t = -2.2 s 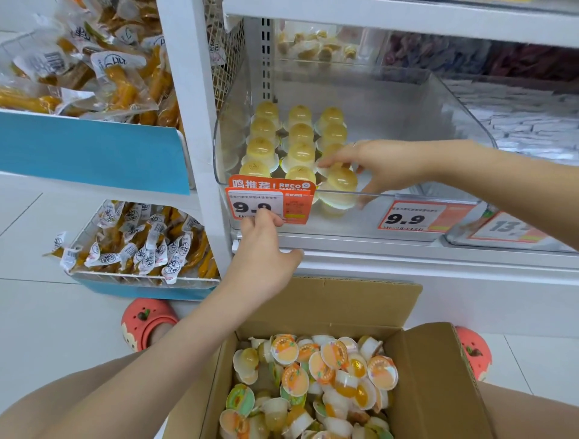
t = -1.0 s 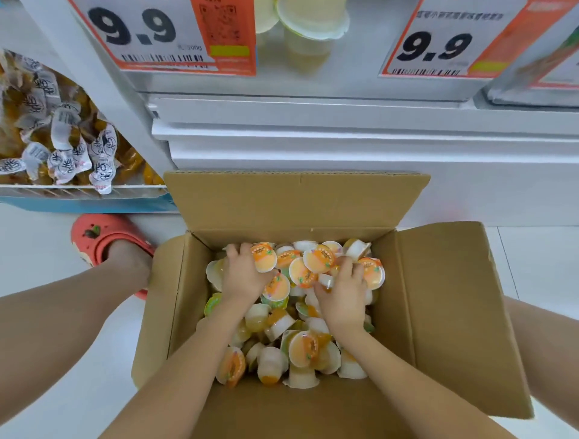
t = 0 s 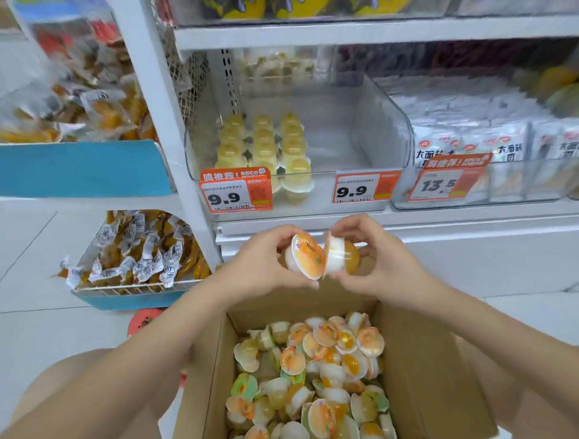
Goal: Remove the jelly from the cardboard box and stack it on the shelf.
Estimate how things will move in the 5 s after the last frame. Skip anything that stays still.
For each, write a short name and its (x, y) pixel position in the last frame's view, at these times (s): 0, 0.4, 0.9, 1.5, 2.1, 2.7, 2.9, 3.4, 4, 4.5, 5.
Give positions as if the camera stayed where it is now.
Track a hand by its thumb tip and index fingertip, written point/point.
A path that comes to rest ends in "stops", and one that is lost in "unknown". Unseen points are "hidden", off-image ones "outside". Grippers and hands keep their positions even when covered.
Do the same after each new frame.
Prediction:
orange and white jelly cup: (303, 256) (299, 232) (314, 247) (322, 134) (317, 140) stops
orange and white jelly cup: (342, 255) (332, 229) (345, 243) (321, 117) (319, 123) stops
orange and white jelly cup: (292, 360) (292, 360) (292, 360) (292, 360) (292, 360) (292, 360) (292, 360) (292, 360) (294, 360) (292, 355) (294, 264)
orange and white jelly cup: (325, 333) (325, 333) (325, 333) (325, 333) (325, 333) (325, 333) (325, 333) (325, 333) (325, 332) (322, 324) (330, 259)
left hand: (323, 288)/(315, 245) (326, 250)/(330, 233) (344, 268)/(349, 254) (276, 191)/(262, 193) (275, 199)/(263, 197) (272, 209)/(264, 204) (271, 209)/(263, 204) (267, 313)/(263, 295) (302, 378)/(285, 351) (299, 369)/(289, 344) (310, 290)/(298, 248)
right hand: (331, 277)/(332, 231) (324, 261)/(313, 210) (326, 274)/(314, 227) (319, 136)/(324, 127) (311, 138)/(325, 119) (309, 136)/(325, 116) (313, 134)/(329, 112) (348, 246)/(338, 242) (341, 337)/(321, 310) (316, 337)/(319, 306) (320, 283)/(325, 240)

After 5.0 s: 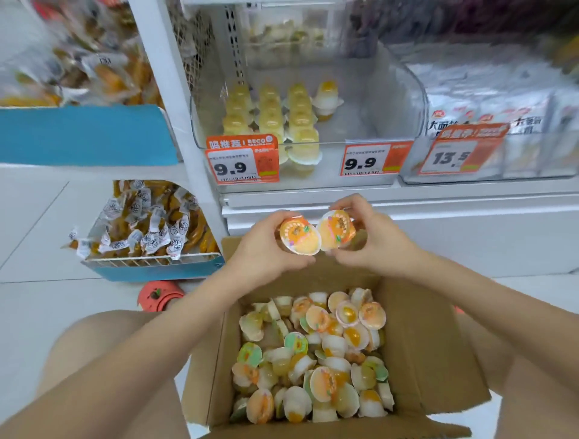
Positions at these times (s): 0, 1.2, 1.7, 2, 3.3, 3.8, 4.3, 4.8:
orange and white jelly cup: (299, 235) (305, 247) (306, 258) (338, 149) (330, 124) stops
orange and white jelly cup: (336, 230) (329, 238) (330, 240) (378, 143) (334, 109) stops
left hand: (316, 259)/(304, 218) (329, 274)/(341, 247) (324, 251)/(339, 243) (309, 215)/(303, 190) (269, 177)/(265, 168) (282, 266)/(281, 251) (291, 321)/(291, 300) (292, 309)/(303, 294)
right hand: (326, 253)/(331, 211) (320, 273)/(302, 224) (323, 274)/(306, 225) (349, 170)/(349, 125) (330, 118)/(344, 92) (349, 268)/(344, 255) (355, 324)/(338, 300) (340, 321)/(336, 302)

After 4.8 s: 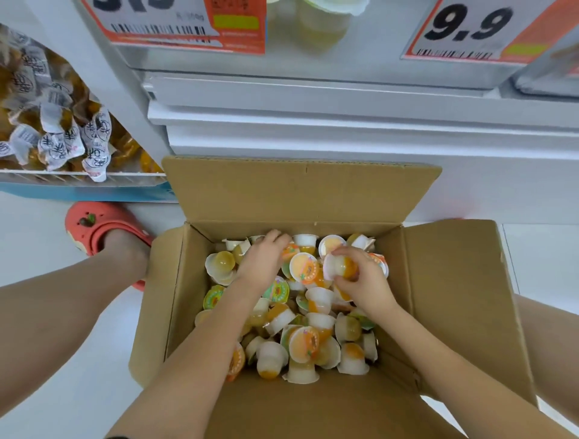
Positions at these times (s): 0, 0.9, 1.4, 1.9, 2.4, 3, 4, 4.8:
orange and white jelly cup: (289, 251) (305, 236) (340, 186) hidden outside outside outside outside
orange and white jelly cup: (339, 267) (352, 215) (420, 184) outside outside outside outside outside
orange and white jelly cup: (378, 265) (378, 265) (378, 265) (378, 265) (378, 265) (378, 265) (378, 265) (362, 269)
left hand: (274, 254)/(289, 236) (353, 242)/(324, 216) (415, 267)/(415, 209) (413, 176)/(371, 72) (292, 123)/(281, 80) (292, 139)/(284, 82) (261, 261)/(274, 235) (308, 278)/(304, 260)
right hand: (334, 277)/(331, 254) (344, 243)/(339, 200) (382, 301)/(361, 117) unknown

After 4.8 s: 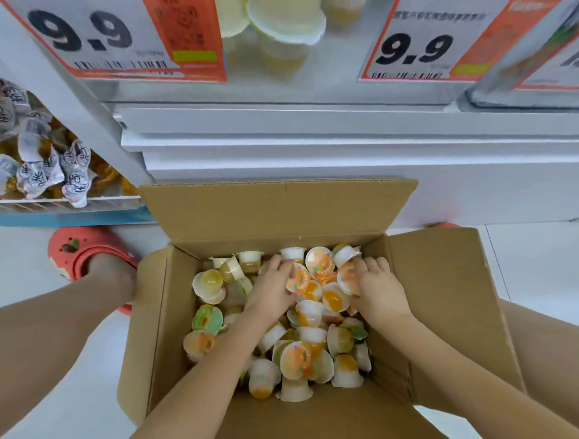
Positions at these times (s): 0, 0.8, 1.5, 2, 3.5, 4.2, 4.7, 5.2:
orange and white jelly cup: (297, 278) (300, 283) (319, 244) (326, 210) (355, 46) (352, 51) stops
orange and white jelly cup: (350, 279) (349, 284) (389, 243) (401, 217) outside stops
left hand: (297, 291)/(292, 273) (301, 291)/(299, 263) (379, 315)/(373, 210) (393, 271)/(375, 198) (218, 57)/(216, 58) (256, 174)/(246, 160) (240, 321)/(250, 296) (323, 301)/(315, 276)
right hand: (348, 288)/(353, 254) (340, 303)/(349, 263) (349, 308)/(355, 177) (333, 285)/(338, 152) outside (436, 98)/(415, 69) (351, 296)/(337, 276) (341, 333)/(334, 299)

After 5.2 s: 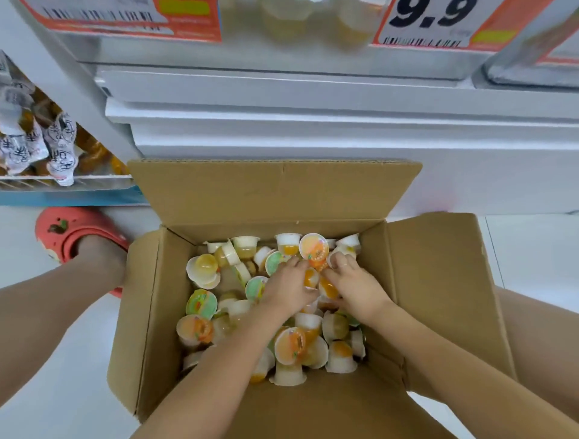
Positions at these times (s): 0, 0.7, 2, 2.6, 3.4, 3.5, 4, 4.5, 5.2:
orange and white jelly cup: (309, 278) (310, 276) (318, 256) hidden outside outside outside outside outside
orange and white jelly cup: (329, 285) (340, 283) (439, 319) hidden outside outside outside outside outside
left hand: (319, 288)/(311, 262) (316, 280)/(305, 261) (413, 371)/(374, 226) unknown
right hand: (336, 320)/(330, 286) (333, 294)/(339, 272) (360, 377)/(378, 193) unknown

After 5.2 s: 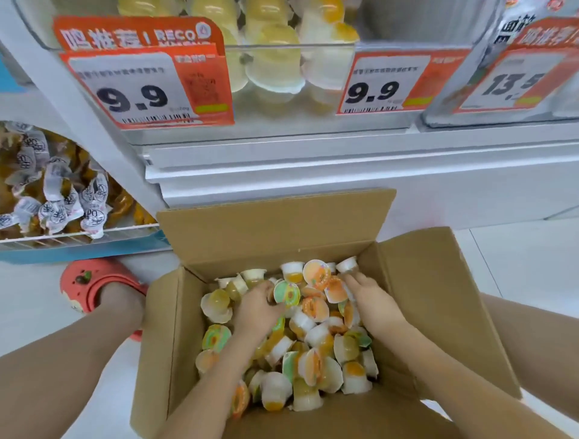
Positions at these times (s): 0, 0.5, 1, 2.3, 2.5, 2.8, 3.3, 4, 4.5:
orange and white jelly cup: hidden (292, 283) (305, 268) (341, 246) (392, 157) outside outside (356, 18) (359, 17)
orange and white jelly cup: (335, 290) (341, 290) (346, 272) (402, 229) (495, 148) outside outside outside outside
left hand: (285, 302)/(274, 286) (302, 271)/(291, 276) (310, 295)/(305, 255) (372, 236)/(379, 219) (367, 203)/(345, 183) (241, 138)/(228, 79) (226, 132)/(213, 85) (228, 132)/(219, 91) (238, 142)/(225, 100)
right hand: (360, 303)/(340, 269) (352, 294)/(338, 271) (343, 295)/(349, 263) (366, 286)/(348, 187) (418, 199)/(435, 94) outside (376, 10)/outside (354, 36)/outside (364, 27)/outside

